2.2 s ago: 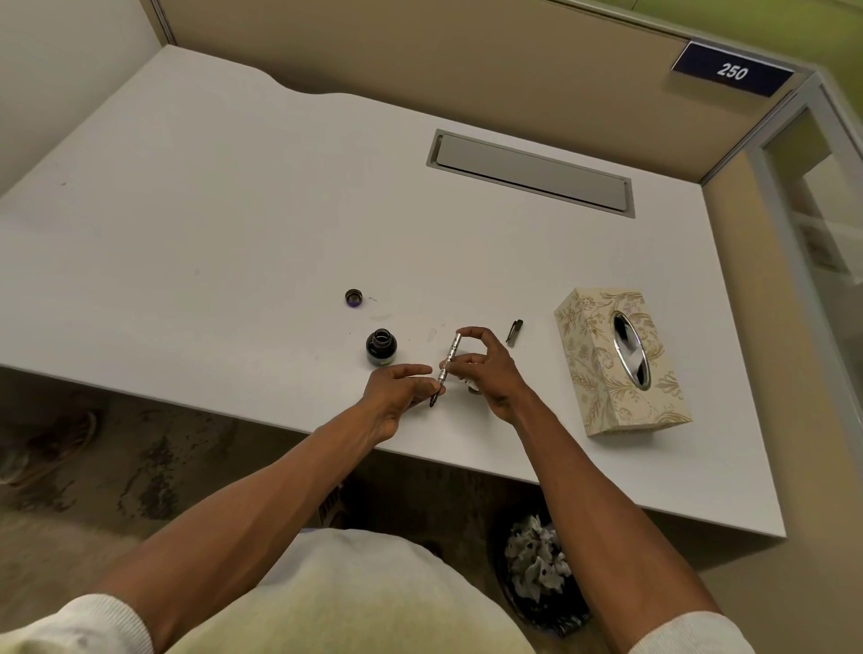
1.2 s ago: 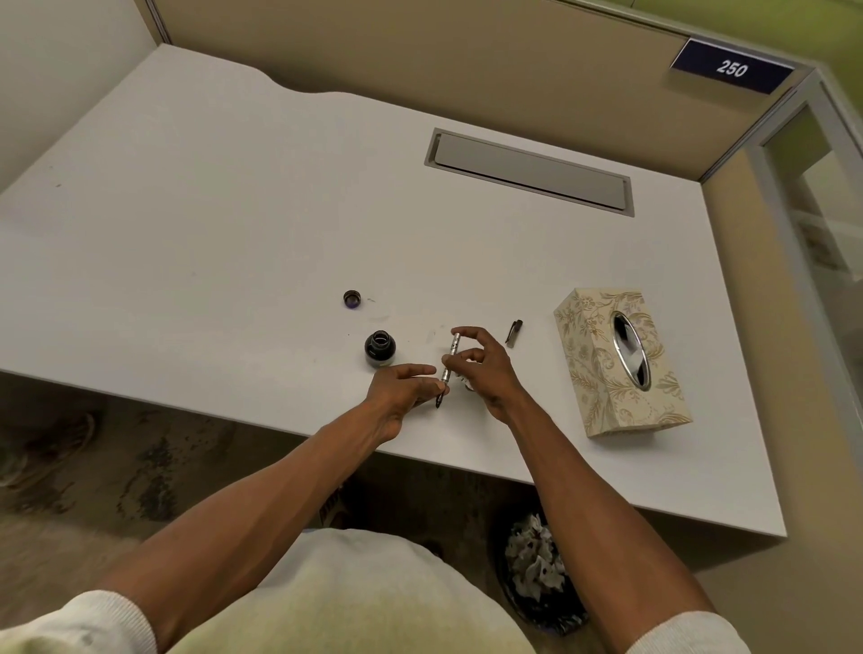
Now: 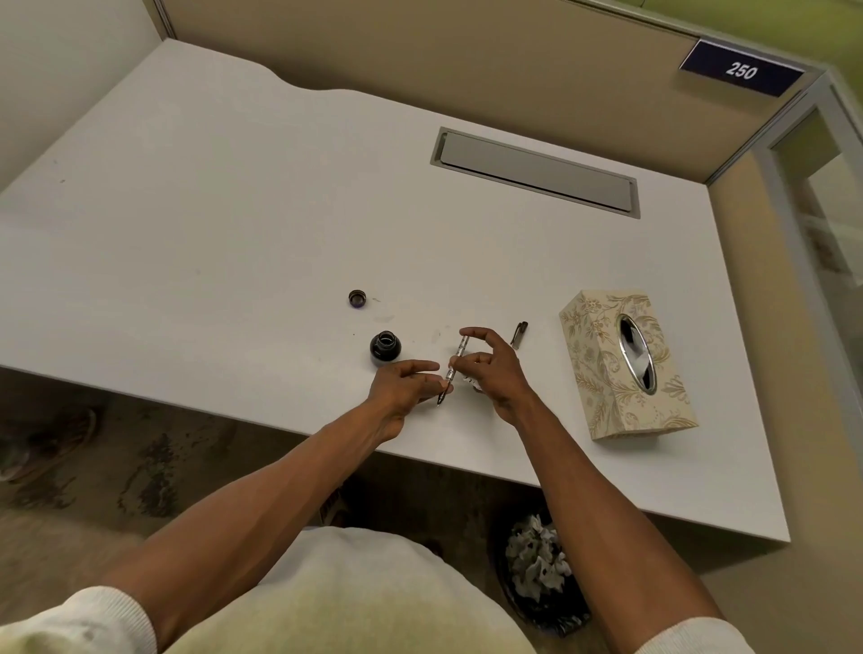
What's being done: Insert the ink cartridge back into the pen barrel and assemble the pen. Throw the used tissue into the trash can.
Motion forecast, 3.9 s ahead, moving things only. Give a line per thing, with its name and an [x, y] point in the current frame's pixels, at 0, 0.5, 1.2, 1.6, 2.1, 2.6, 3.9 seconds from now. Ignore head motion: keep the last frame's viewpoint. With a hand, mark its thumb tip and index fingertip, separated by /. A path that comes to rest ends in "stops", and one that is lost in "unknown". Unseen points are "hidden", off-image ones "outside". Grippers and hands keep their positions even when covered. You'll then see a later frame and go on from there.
silver fountain pen: [452, 369] [478, 356] [457, 368] [456, 379] [455, 379] [455, 380] [466, 385]
crumpled white tissue: [475, 383] [489, 384] [470, 425] [488, 415] [488, 415] [489, 411] [554, 499]
left hand: [443, 387]/[438, 370] [456, 371]/[457, 349] [465, 352]/[449, 353] [469, 367]/[458, 368] [465, 370]/[458, 367] [467, 374]/[453, 367] [550, 503]/[552, 487]
right hand: [450, 362]/[459, 335] [480, 354]/[486, 360] [469, 400]/[466, 399] [487, 404]/[488, 396] [488, 403]/[487, 396] [505, 400]/[489, 395] [553, 511]/[563, 500]

